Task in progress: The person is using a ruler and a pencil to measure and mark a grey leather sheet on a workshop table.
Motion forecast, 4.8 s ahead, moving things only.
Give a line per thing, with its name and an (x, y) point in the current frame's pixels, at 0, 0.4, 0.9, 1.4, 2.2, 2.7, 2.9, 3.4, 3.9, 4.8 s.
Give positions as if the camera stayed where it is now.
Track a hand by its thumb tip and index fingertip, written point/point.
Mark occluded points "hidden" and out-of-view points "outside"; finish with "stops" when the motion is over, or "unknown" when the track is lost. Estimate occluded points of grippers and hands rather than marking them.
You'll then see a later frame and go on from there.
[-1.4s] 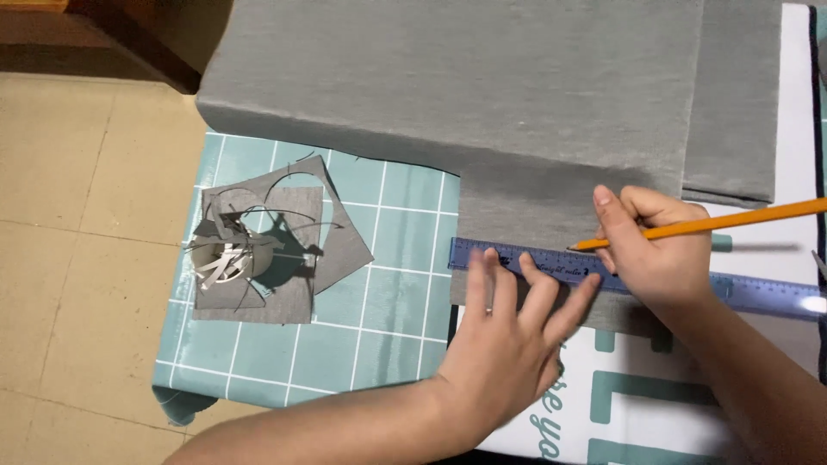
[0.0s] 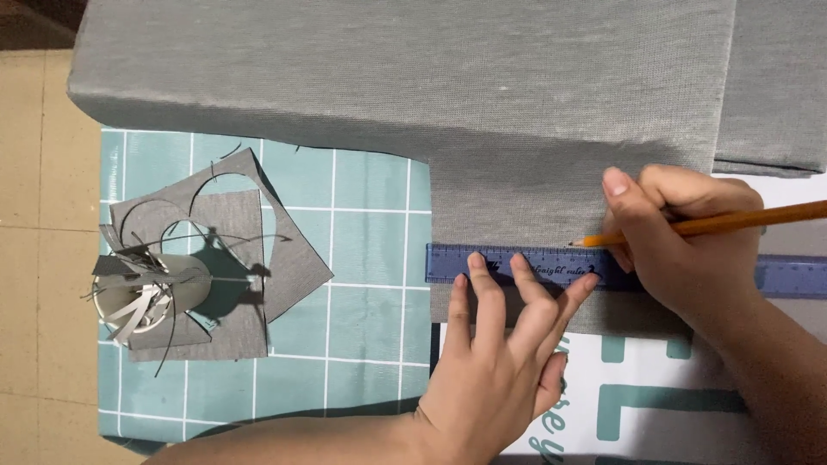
yellow pencil: (743, 221) (746, 219) (763, 254) (753, 251) (759, 243) (759, 242) (759, 247) (753, 232) (628, 201) (693, 184)
right hand: (612, 171)/(649, 255) (611, 172)/(645, 256) (627, 178)/(660, 265) (600, 191)/(665, 259) (610, 184)/(667, 258) (607, 188)/(679, 253) (604, 191)/(674, 255) (596, 185)/(660, 252) (443, 221)/(499, 252) (496, 231)/(571, 251)

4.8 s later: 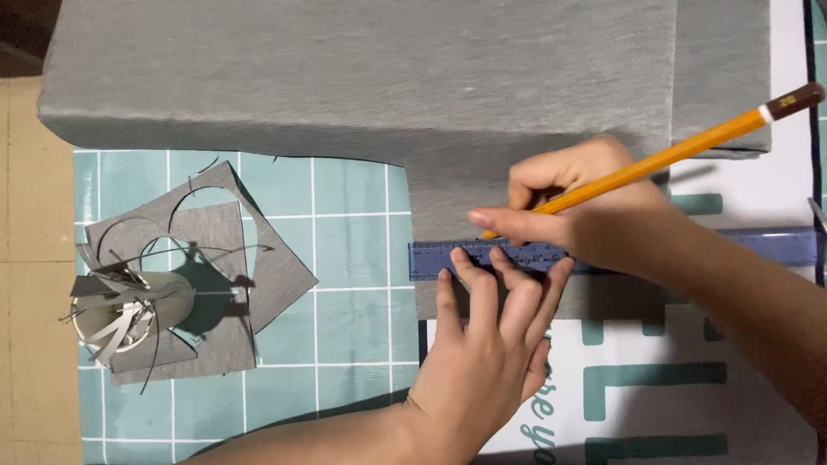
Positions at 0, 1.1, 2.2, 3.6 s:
yellow pencil: (650, 164) (734, 190) (747, 185) (739, 207)
right hand: (475, 223)/(546, 236) (565, 209)/(629, 240) (564, 207)/(631, 232) (561, 208)/(607, 239)

